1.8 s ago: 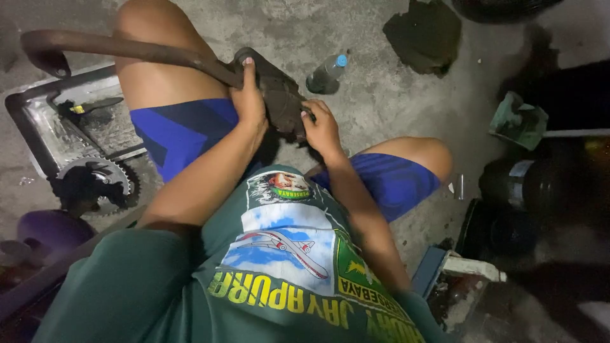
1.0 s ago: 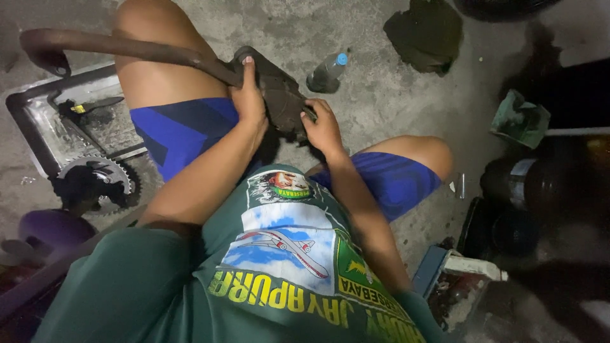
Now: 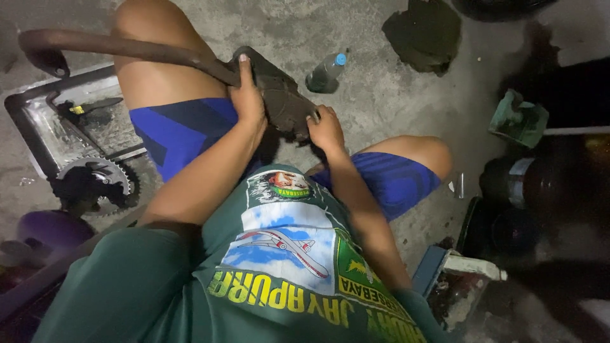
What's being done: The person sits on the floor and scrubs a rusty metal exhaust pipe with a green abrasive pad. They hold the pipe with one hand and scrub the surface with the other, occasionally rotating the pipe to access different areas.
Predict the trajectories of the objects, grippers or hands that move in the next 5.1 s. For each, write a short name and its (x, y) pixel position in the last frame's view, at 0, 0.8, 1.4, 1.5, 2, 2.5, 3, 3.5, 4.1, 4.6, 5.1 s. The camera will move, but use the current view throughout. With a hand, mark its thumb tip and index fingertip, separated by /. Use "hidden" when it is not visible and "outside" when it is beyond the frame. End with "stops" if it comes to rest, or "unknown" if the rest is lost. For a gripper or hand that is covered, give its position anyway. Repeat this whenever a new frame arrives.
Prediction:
left hand: (241, 60)/(255, 72) (243, 59)/(255, 78) (241, 60)/(254, 78) (242, 60)/(255, 75) (242, 61)/(257, 70) (243, 61)/(258, 74) (242, 62)/(255, 70) (241, 60)/(255, 77) (242, 59)/(256, 65) (240, 57)/(255, 75) (241, 53)/(245, 64)
right hand: (311, 119)/(315, 111) (306, 116)/(309, 105) (306, 117)/(310, 107) (302, 116)/(304, 105) (311, 119)/(314, 109) (304, 115)/(302, 104) (310, 116)/(311, 106) (302, 114)/(301, 102) stops

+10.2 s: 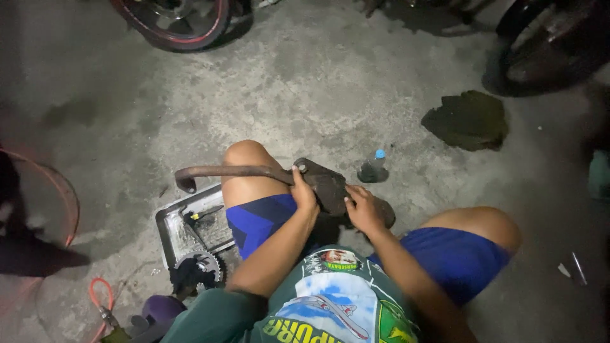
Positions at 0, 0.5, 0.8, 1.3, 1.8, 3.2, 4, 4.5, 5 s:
right hand: (346, 198)/(345, 189) (347, 198)/(346, 188) (346, 198)/(344, 188) (344, 199)/(343, 189) (343, 197)/(341, 186) (358, 197)/(360, 193) (349, 201)/(352, 191) stops

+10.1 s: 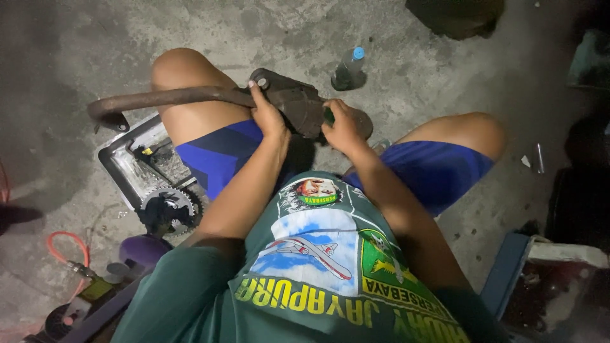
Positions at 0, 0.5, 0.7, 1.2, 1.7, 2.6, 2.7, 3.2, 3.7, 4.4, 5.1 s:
green abrasive pad: (328, 115) (330, 116) (329, 116) (332, 115) (332, 116) (332, 115) (332, 115) (333, 116) (342, 110) (339, 112) (324, 121)
right hand: (325, 122)/(325, 107) (325, 122)/(326, 106) (326, 123)/(325, 106) (327, 121)/(327, 106) (328, 121)/(327, 106) (328, 121)/(329, 107) (327, 120)/(328, 106) (330, 122)/(332, 107) (338, 116)/(348, 105) (336, 118)/(339, 109) (319, 122)/(319, 119)

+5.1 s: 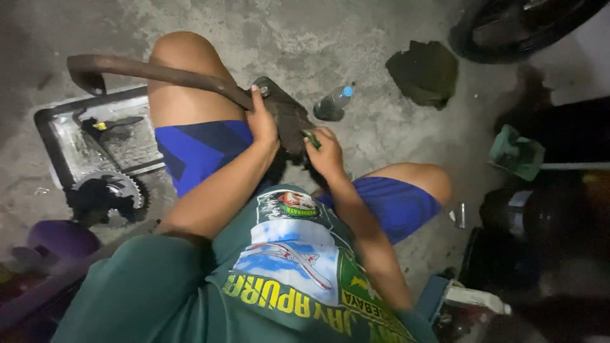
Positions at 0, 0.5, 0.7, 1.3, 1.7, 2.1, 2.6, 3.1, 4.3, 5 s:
green abrasive pad: (313, 139) (314, 135) (325, 136) (327, 138) (319, 134) (321, 134) (325, 137) (328, 138) (326, 138) (323, 137)
right hand: (307, 139)/(307, 136) (312, 135)/(311, 130) (322, 140)/(327, 135) (322, 141)/(331, 139) (314, 134)/(325, 127) (316, 138)/(322, 130) (323, 141)/(331, 136) (324, 142)/(335, 136) (324, 140)/(331, 137) (318, 137)/(331, 131)

